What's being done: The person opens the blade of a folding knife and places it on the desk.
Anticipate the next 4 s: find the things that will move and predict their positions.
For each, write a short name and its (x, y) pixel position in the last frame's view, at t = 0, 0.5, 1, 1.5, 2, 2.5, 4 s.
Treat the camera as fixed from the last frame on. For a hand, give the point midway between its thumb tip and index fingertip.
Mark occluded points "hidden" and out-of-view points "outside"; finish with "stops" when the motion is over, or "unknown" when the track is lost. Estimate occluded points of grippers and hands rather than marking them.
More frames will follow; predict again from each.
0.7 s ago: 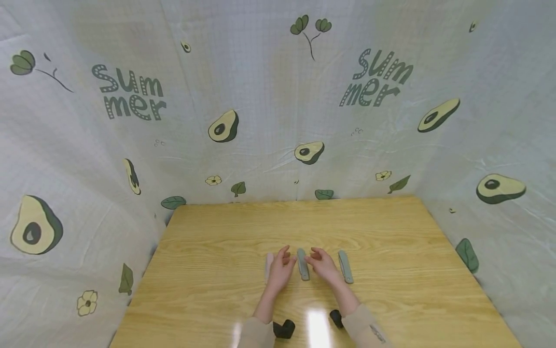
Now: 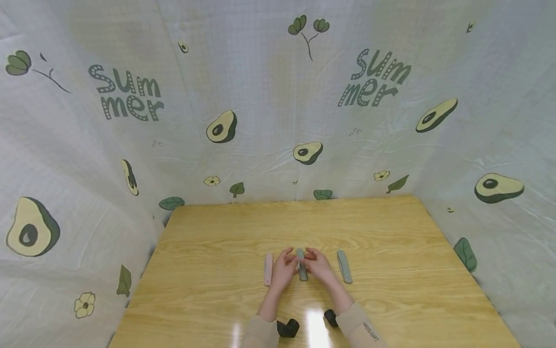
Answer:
right hand: (306, 257) (306, 257) (308, 258) (305, 256) (305, 256) (305, 255) (317, 248)

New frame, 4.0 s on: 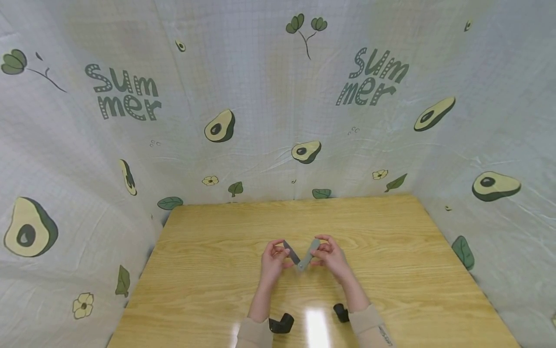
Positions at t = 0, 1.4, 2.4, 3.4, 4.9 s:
green folding knife: (305, 261) (305, 243) (301, 241) (302, 246) (302, 249)
left hand: (287, 248) (276, 243) (272, 243) (276, 249) (282, 254)
right hand: (315, 247) (328, 239) (328, 240) (328, 248) (330, 252)

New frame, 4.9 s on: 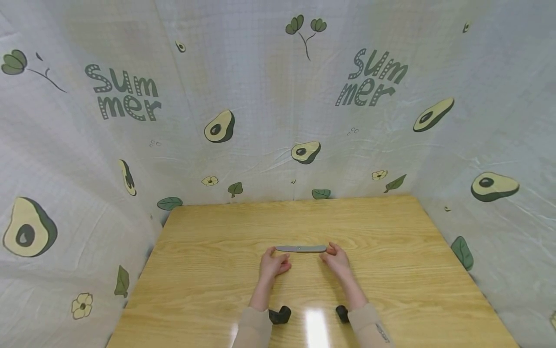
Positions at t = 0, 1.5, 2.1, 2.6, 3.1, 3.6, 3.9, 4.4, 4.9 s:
pink folding knife: hidden (266, 269) (266, 269) (266, 268) (266, 269) (267, 269) (268, 268) (273, 267) (279, 269)
left hand: (282, 254) (249, 266) (251, 268) (257, 269) (260, 270) (261, 268) (263, 268) (267, 261) (274, 259)
right hand: (329, 252) (278, 269) (270, 269) (270, 268) (270, 267) (271, 266) (273, 260) (275, 256) (278, 257)

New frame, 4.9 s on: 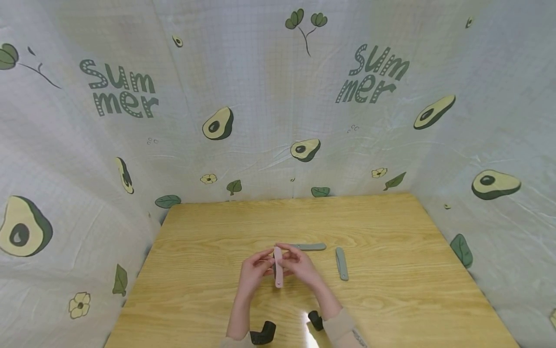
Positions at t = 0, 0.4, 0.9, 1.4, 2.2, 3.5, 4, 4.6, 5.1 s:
pink folding knife: (279, 268) (282, 269) (283, 269) (284, 270) (286, 268) (293, 263) (295, 261) (293, 253) (292, 249)
left hand: (274, 258) (279, 260) (278, 261) (279, 259) (277, 258) (269, 253) (266, 252) (263, 250) (261, 251)
right hand: (278, 256) (281, 257) (282, 258) (284, 257) (289, 255) (309, 250) (313, 249) (317, 247) (319, 248)

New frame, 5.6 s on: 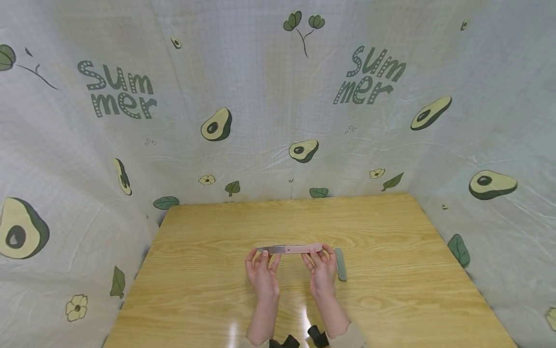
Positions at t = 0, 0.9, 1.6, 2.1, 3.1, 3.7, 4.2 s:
pink folding knife: (292, 248) (298, 251) (300, 261) (299, 262) (301, 262) (300, 262) (295, 265)
left hand: (261, 253) (267, 258) (268, 266) (269, 267) (274, 266) (276, 265) (295, 263)
right hand: (319, 249) (327, 252) (329, 261) (326, 265) (327, 265) (329, 265) (344, 261)

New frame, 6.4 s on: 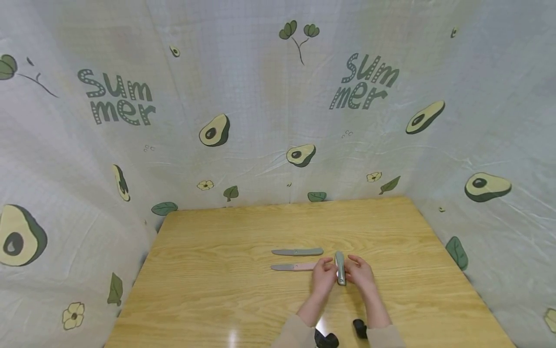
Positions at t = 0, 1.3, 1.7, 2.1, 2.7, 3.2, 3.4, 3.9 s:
green folding knife: (341, 269) (326, 268) (322, 269) (319, 270) (316, 270) stops
left hand: (339, 268) (325, 260) (321, 261) (318, 264) (313, 263) (311, 263) stops
right hand: (351, 262) (331, 258) (326, 259) (322, 260) (318, 260) stops

